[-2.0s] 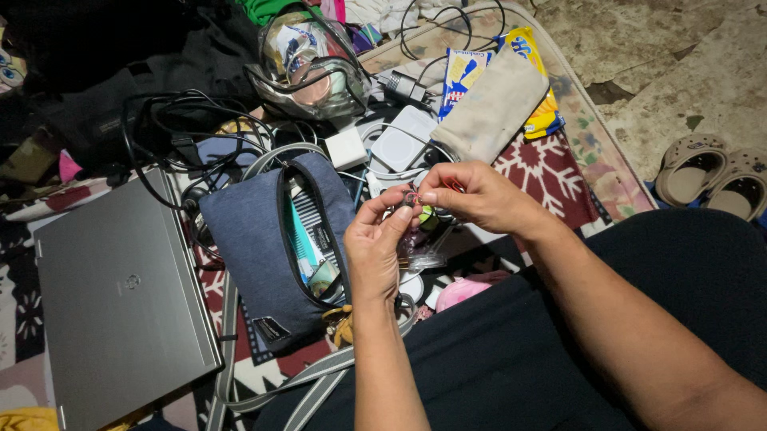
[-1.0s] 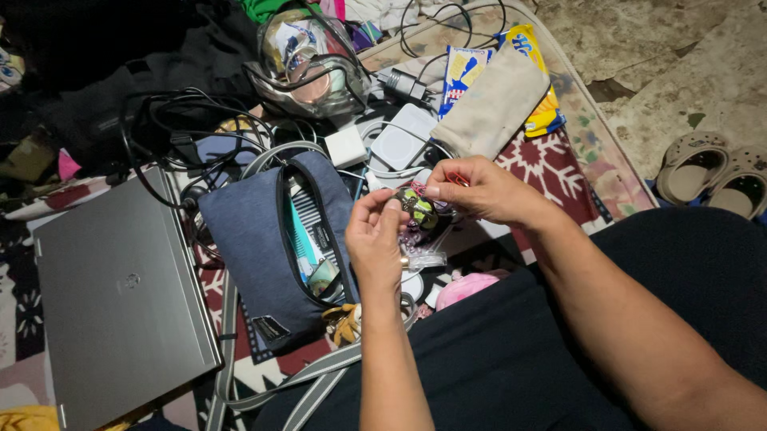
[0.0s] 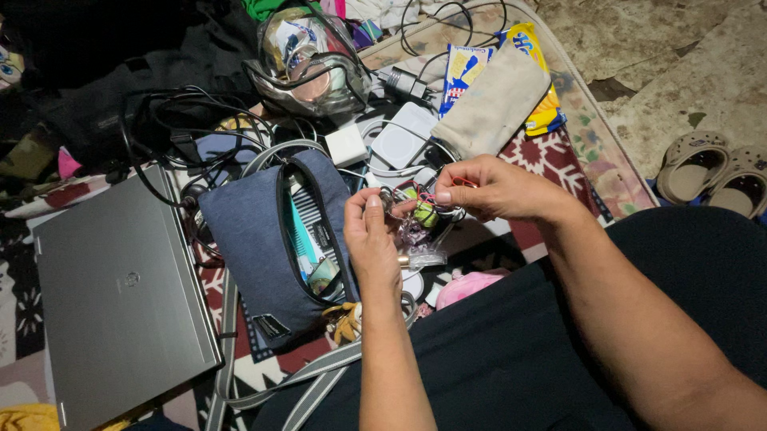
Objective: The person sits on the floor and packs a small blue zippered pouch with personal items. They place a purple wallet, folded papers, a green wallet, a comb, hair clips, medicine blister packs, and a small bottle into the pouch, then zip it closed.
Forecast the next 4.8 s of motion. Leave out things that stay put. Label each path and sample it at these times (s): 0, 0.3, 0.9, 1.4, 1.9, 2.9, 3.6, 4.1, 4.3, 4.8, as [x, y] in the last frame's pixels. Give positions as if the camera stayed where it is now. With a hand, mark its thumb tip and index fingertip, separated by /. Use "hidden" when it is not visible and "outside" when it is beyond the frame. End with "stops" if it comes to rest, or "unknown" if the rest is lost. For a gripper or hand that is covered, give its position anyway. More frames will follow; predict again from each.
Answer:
keychain with red and yellow charm: hidden hidden hidden hidden [435, 206] hidden [471, 198] [467, 200] [464, 202] [468, 209]
silver metal keychain: [395, 200] [410, 204] [421, 209] [407, 213] [408, 216] [413, 232] [424, 245] [433, 246] [424, 242] [402, 234]
pink clip: [429, 198] [425, 191] [437, 170] [425, 184] [417, 216] [400, 202] [442, 156] [447, 153] [446, 152] [434, 170]
left hand: [371, 199]/[381, 193] [397, 194]/[400, 188] [412, 200]/[411, 192] [384, 200]/[387, 196] [396, 195]/[399, 190] [394, 204]/[421, 200] [412, 206]/[424, 209] [428, 208]/[436, 206] [436, 210]/[434, 213] [374, 213]/[405, 205]
right hand: [442, 195]/[446, 209] [436, 191]/[442, 202] [442, 161]/[451, 174] [440, 183]/[438, 186] [416, 230]/[408, 213] [414, 206]/[419, 206] [450, 151]/[439, 165] [455, 144]/[443, 162] [455, 145]/[442, 162] [441, 165]/[426, 181]

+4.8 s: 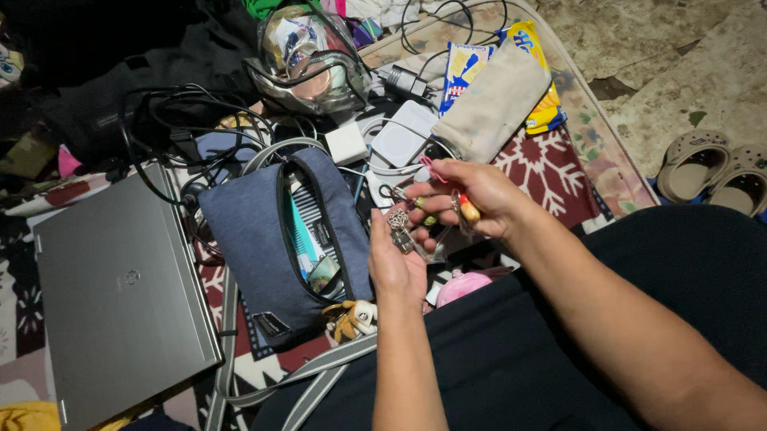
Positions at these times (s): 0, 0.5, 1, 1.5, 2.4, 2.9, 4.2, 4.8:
blue zippered pouch: [284, 242] [284, 242] [284, 242] [284, 242] [268, 254] [267, 255] [286, 246] [450, 344]
silver metal keychain: [400, 233] [377, 227] [354, 220] [331, 213] hidden hidden hidden hidden
pink clip: [433, 169] [392, 177] [351, 185] [312, 192] hidden hidden hidden hidden
small clear bottle with gold cap: [424, 258] [424, 258] [424, 258] [424, 258] [424, 258] [403, 260] [388, 195] [458, 277]
left hand: [372, 212]/[403, 204] [383, 212]/[406, 197] [383, 215]/[397, 203] [313, 199]/[327, 194] [257, 232]/[256, 236] [274, 223]/[260, 226] [239, 295]/[209, 237] [358, 320]/[409, 269]
right hand: [439, 164]/[424, 180] [404, 228]/[405, 215] [427, 242]/[404, 227] [435, 178]/[439, 187] [425, 212]/[425, 212] [408, 276]/[405, 253] [421, 190]/[403, 183] [487, 295]/[460, 267]

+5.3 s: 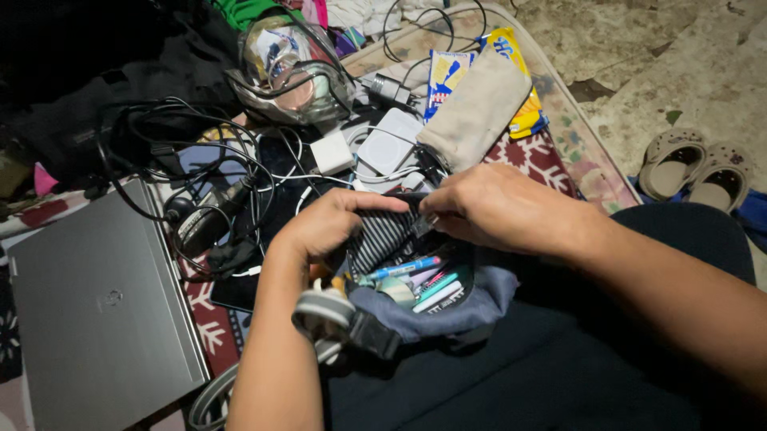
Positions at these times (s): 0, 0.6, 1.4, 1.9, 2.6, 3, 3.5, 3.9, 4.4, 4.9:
blue zippered pouch: [425, 273] [428, 264] [404, 223] [369, 143] [376, 164] [374, 163] [371, 163] [372, 164] [371, 161] [375, 157]
keychain with red and yellow charm: hidden hidden hidden hidden hidden [485, 144] [446, 163] [372, 133] [377, 136] [385, 140]
left hand: [351, 235]/[404, 212] [359, 235]/[378, 221] [281, 225]/[328, 198] [273, 145]/[294, 110] [311, 194]/[312, 130] [311, 188]/[314, 128] [309, 193]/[310, 131] [313, 191]/[313, 126] [303, 182]/[309, 116] [296, 177]/[302, 114]
right hand: [443, 228]/[433, 217] [462, 206]/[442, 198] [482, 159]/[456, 143] [423, 93]/[413, 83] [423, 133]/[416, 116] [476, 85]/[446, 99] [458, 151]/[433, 143] [375, 119]/[362, 121] [336, 139]/[322, 130] [366, 261]/[357, 261]

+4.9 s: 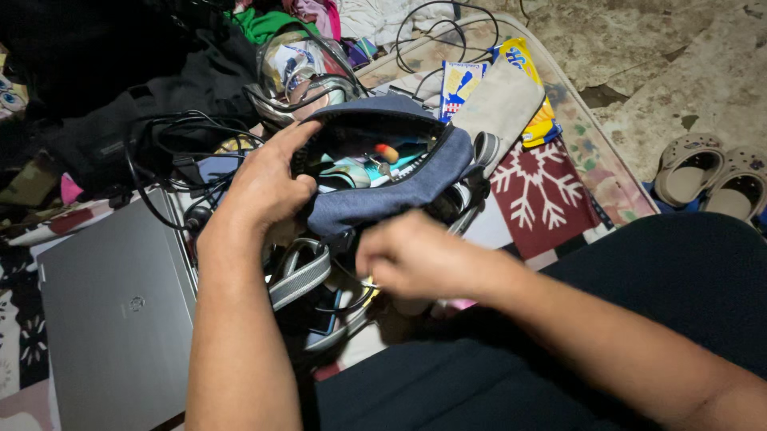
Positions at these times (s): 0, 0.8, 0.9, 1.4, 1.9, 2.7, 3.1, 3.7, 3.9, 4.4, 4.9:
small pink eraser-like block: hidden hidden [359, 293] [378, 151] [337, 179] hidden hidden hidden hidden hidden hidden
small yellow packet: [379, 285] [379, 285] [379, 285] [379, 285] [379, 285] [379, 285] [379, 285] [379, 285] [379, 285] [381, 279] [386, 183]
left hand: [306, 184]/[313, 123] [312, 186]/[314, 124] [313, 187]/[312, 123] [311, 193]/[314, 131] [332, 191]/[314, 133] [306, 180]/[316, 125] [307, 179]/[316, 128] [308, 180]/[314, 128] [309, 181]/[315, 128] stops
right hand: [375, 267]/[366, 268] [339, 301]/[338, 293] [380, 303]/[366, 287] [379, 161]/[377, 143] [332, 188]/[336, 174] [384, 249]/[386, 241] [389, 284]/[384, 275] [385, 280]/[396, 265] [385, 280]/[397, 265] [384, 269]/[393, 258] [408, 171]/[412, 155]

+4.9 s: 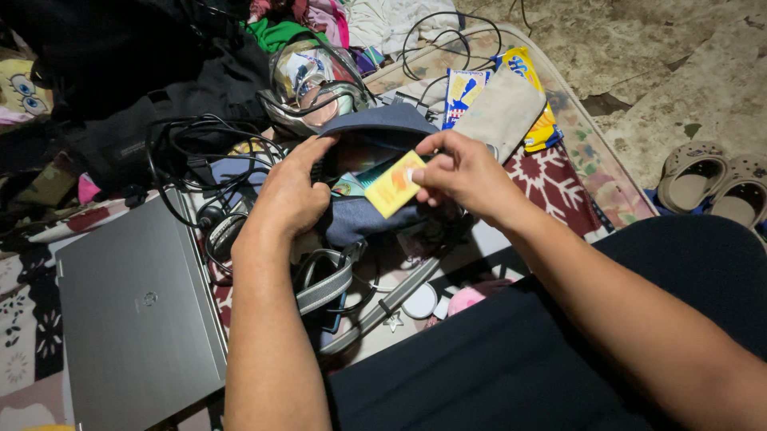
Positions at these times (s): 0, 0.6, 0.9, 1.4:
small yellow packet: [395, 184] [357, 155] stops
right hand: [417, 174]/[421, 159] [393, 199]/[389, 181] [402, 319]/[402, 315] [398, 329]/[386, 322]

